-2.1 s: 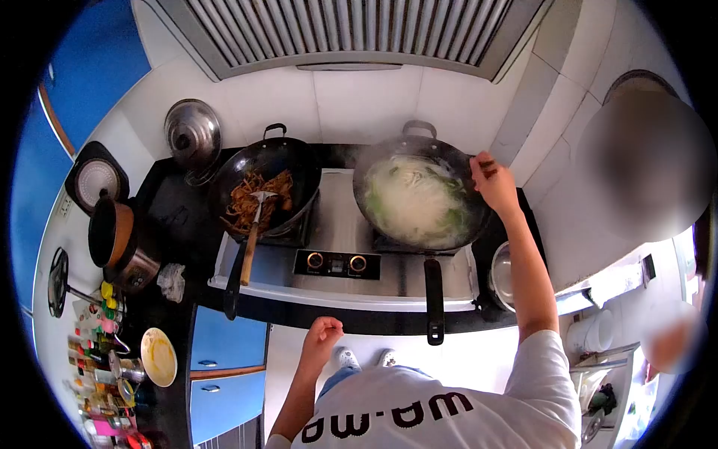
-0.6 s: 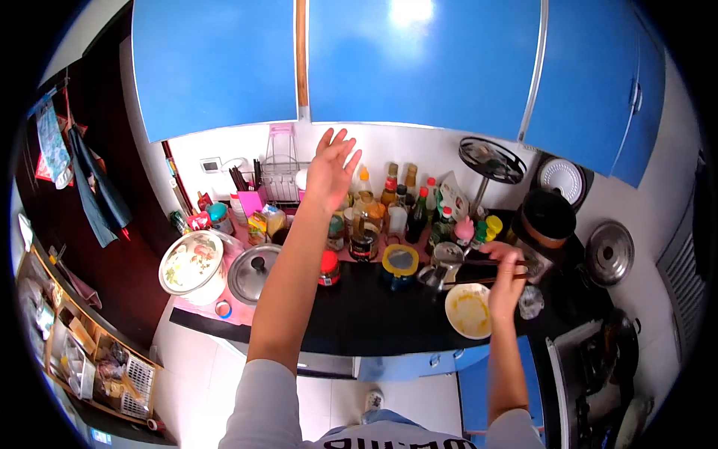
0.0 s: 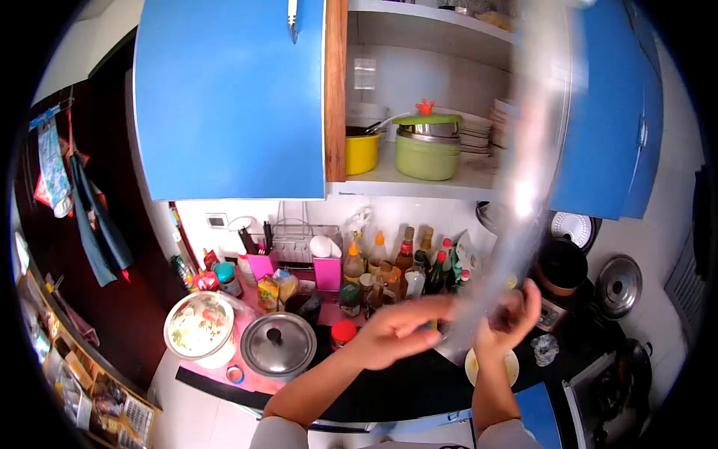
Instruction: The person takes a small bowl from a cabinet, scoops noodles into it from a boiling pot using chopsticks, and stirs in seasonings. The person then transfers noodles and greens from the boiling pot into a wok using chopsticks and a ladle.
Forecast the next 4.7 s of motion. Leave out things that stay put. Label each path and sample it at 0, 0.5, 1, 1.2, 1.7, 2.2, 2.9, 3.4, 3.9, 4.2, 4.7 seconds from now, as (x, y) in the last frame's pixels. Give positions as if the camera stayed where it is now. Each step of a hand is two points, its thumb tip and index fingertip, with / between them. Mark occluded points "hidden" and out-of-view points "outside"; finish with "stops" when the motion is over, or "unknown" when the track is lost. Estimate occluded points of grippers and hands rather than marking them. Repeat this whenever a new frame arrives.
long dark wooden chopsticks: (544, 334) (572, 326) (487, 186) (475, 141) (453, 109) (490, 147) (445, 113) (545, 191) (508, 397) outside hidden
blue cabinet door: (527, 168) (628, 198) (628, 198) (628, 198) (628, 198) (628, 198) (628, 198) (628, 198) (628, 198) (628, 198) hidden
green pot lid: (427, 118) (427, 118) (431, 118) (435, 102) (426, 59) (439, 64) (433, 46) (491, 87) (453, 144) (447, 140) hidden
small steel bowl: (429, 129) (429, 129) (429, 129) (429, 129) (430, 116) (479, 153) (505, 168) (505, 168) (505, 168) (505, 168) hidden
shallow steel bowl: (429, 138) (429, 138) (429, 138) (429, 138) (429, 138) (429, 138) (424, 126) (507, 145) (514, 331) (547, 397) hidden
left hand: (431, 340)/(450, 308) (441, 140)/(450, 123) (438, 106)/(433, 98) (429, 92)/(427, 95) (420, 48)/(418, 46) (431, 51)/(430, 49) (423, 30)/(422, 27) (483, 71)/(479, 69) (446, 131)/(442, 126) (444, 113)/(450, 100) outside
right hand: (478, 306)/(525, 282) (603, 317)/(582, 332) (471, 186)/(471, 176) (461, 150)/(467, 132) (444, 125)/(450, 121) (487, 157)/(497, 156) (434, 128)/(441, 134) (517, 184)/(516, 186) (503, 378)/(512, 366) (530, 434)/(541, 426) unknown

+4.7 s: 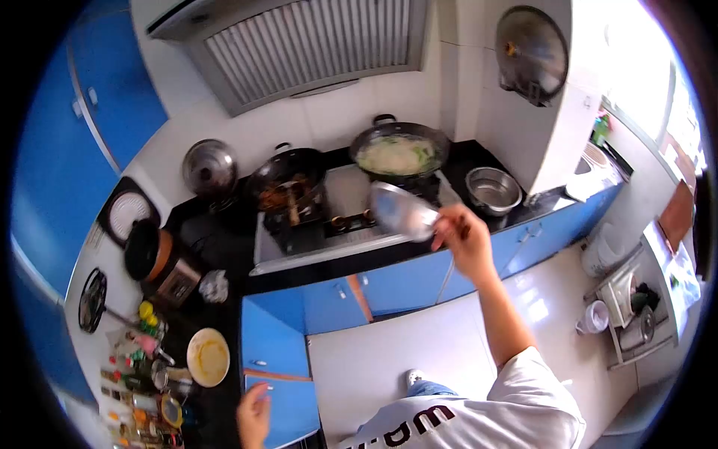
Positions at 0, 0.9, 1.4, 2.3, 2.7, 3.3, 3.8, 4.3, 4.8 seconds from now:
long dark wooden chopsticks: (284, 348) (445, 157) (401, 157) (427, 127) (416, 138) (430, 126) (402, 138) (420, 124) (405, 139)
shallow steel bowl: (404, 212) (406, 143) (359, 199) (338, 224) (339, 222) stops
left hand: (269, 400)/(266, 388) (368, 210)/(373, 209) (344, 207)/(344, 208) (329, 231)/(327, 233) (330, 231)/(328, 232) stops
right hand: (439, 224)/(436, 219) (433, 164)/(424, 154) (393, 155)/(387, 147) (422, 118)/(426, 125) (421, 128)/(421, 132) (434, 109)/(435, 115) (407, 129)/(406, 133) (427, 109)/(426, 114) (407, 131)/(407, 135)

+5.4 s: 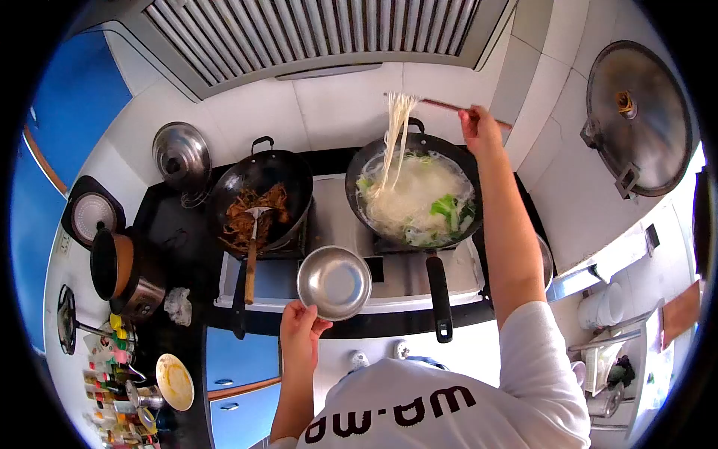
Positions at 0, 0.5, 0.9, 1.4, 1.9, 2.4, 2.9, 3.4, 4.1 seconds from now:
long dark wooden chopsticks: (453, 109) (493, 28) (494, 41) (491, 128) (451, 170) (450, 155) (450, 176) (455, 149) (443, 180)
shallow steel bowl: (334, 283) (370, 221) (397, 179) (381, 184) (345, 192) (345, 192) (348, 196) (341, 197) (340, 198)
portion of white noodles: (397, 132) (421, 58) (404, 78) (382, 192) (345, 201) (346, 202) (347, 206) (342, 207) (341, 208)
left hand: (312, 307)/(308, 305) (345, 229)/(340, 231) (377, 187)/(376, 194) (360, 194)/(359, 197) (321, 205)/(320, 210) (320, 206)/(318, 210) (323, 208)/(321, 213) (317, 210)/(315, 216) (316, 211)/(313, 217)
right hand: (474, 105)/(468, 109) (515, 27)/(507, 30) (513, 36)/(505, 41) (490, 113)/(487, 126) (456, 161)/(457, 166) (469, 143)/(466, 149) (457, 163)/(455, 169) (474, 139)/(469, 143) (456, 162)/(454, 170)

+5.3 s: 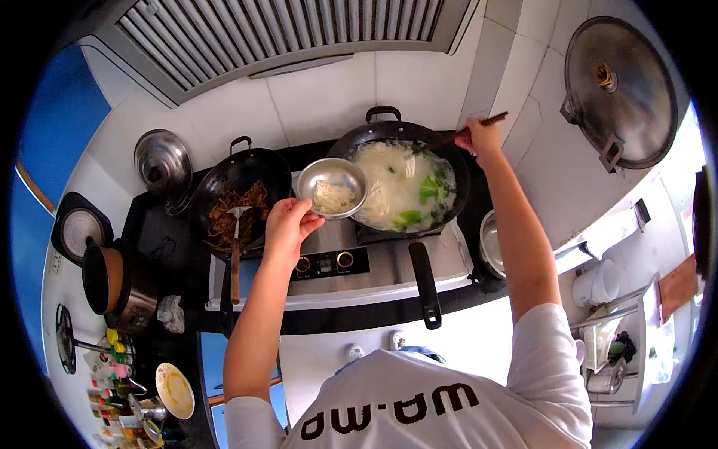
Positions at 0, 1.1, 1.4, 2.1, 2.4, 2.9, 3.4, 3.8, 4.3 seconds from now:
long dark wooden chopsticks: (462, 132) (449, 101) (472, 43) (487, 32) (466, 119) (446, 147) (473, 103) (494, 63) (488, 109)
shallow steel bowl: (332, 187) (338, 188) (353, 186) (383, 158) (382, 170) (387, 183) (383, 188) (383, 189) (356, 197)
portion of white noodles: (333, 198) (338, 197) (352, 193) (383, 166) (384, 172) (391, 190) (385, 191) (387, 192) (361, 199)
left hand: (307, 198)/(307, 204) (314, 197)/(314, 203) (330, 192)/(329, 197) (365, 163)/(365, 171) (360, 175)/(360, 182) (363, 190)/(360, 194) (359, 195)/(358, 201) (361, 196)/(359, 201) (330, 209)/(328, 211)
right hand: (471, 113)/(467, 119) (468, 95)/(462, 99) (492, 40)/(485, 42) (500, 22)/(490, 26) (470, 94)/(472, 109) (454, 121)/(454, 139) (511, 86)/(503, 97) (539, 59)/(528, 65) (503, 91)/(498, 101)

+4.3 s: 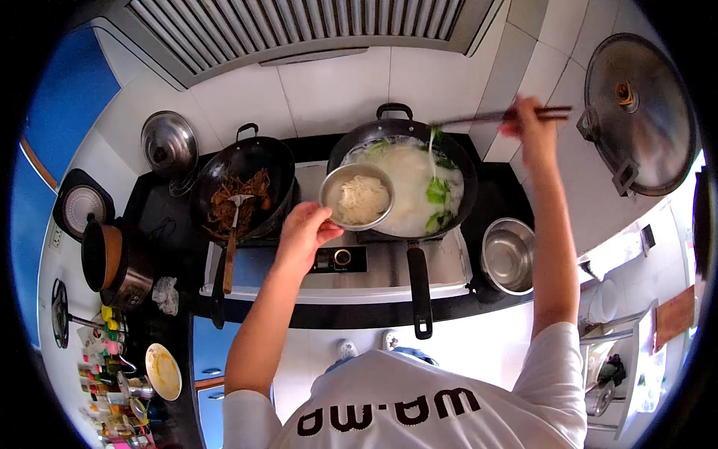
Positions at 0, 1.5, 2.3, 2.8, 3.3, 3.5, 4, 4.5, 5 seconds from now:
long dark wooden chopsticks: (503, 117) (480, 53) (484, 79) (382, 219) outside outside hidden hidden outside
shallow steel bowl: (357, 196) (355, 192) (381, 177) (306, 269) outside hidden outside outside hidden
portion of white noodles: (361, 199) (357, 195) (385, 181) (303, 273) outside hidden outside hidden hidden
left hand: (328, 207)/(327, 209) (326, 198)/(327, 203) (354, 185)/(354, 193) (289, 285)/(286, 285) outside outside outside outside unknown
right hand: (519, 99)/(513, 109) (502, 50)/(497, 53) (504, 55)/(494, 69) (359, 216)/(371, 220) outside outside unknown

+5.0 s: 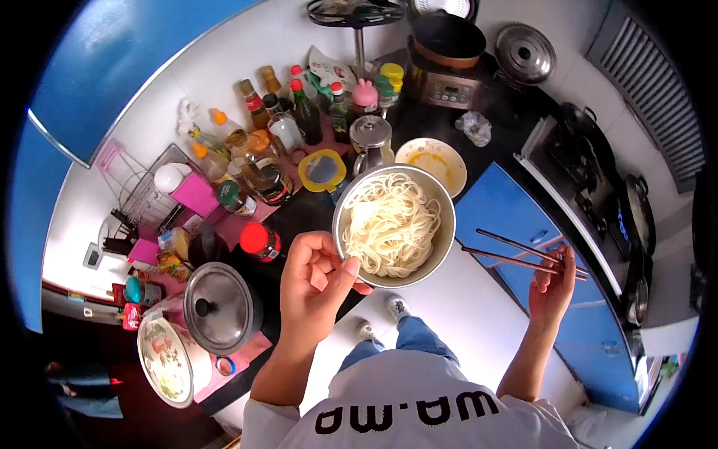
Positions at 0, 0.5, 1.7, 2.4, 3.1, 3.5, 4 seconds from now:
long dark wooden chopsticks: (527, 256) (446, 253) (488, 247) (412, 242) (403, 274) (409, 253) (421, 225)
shallow steel bowl: (394, 226) (375, 245) (371, 225) stops
seasoning container with yellow lid: (323, 174) (323, 174) (312, 202) (362, 273) (357, 262) (354, 263) (330, 271)
small white seasoning spoon: hidden hidden hidden (359, 239) (366, 273) (372, 267) (380, 226)
portion of white noodles: (392, 226) (372, 248) (370, 225) stops
left hand: (350, 261)/(341, 246) (357, 258)/(353, 257) (313, 230)/(320, 234) (352, 322)/(349, 302) (348, 304)/(344, 294) (343, 301)/(344, 294) (324, 308)/(324, 304)
right hand: (572, 252)/(561, 251) (473, 248)/(465, 251) (470, 236)/(465, 237) (384, 248)/(380, 238) (398, 280)/(391, 270) (395, 266)/(394, 262) (401, 222)/(403, 221)

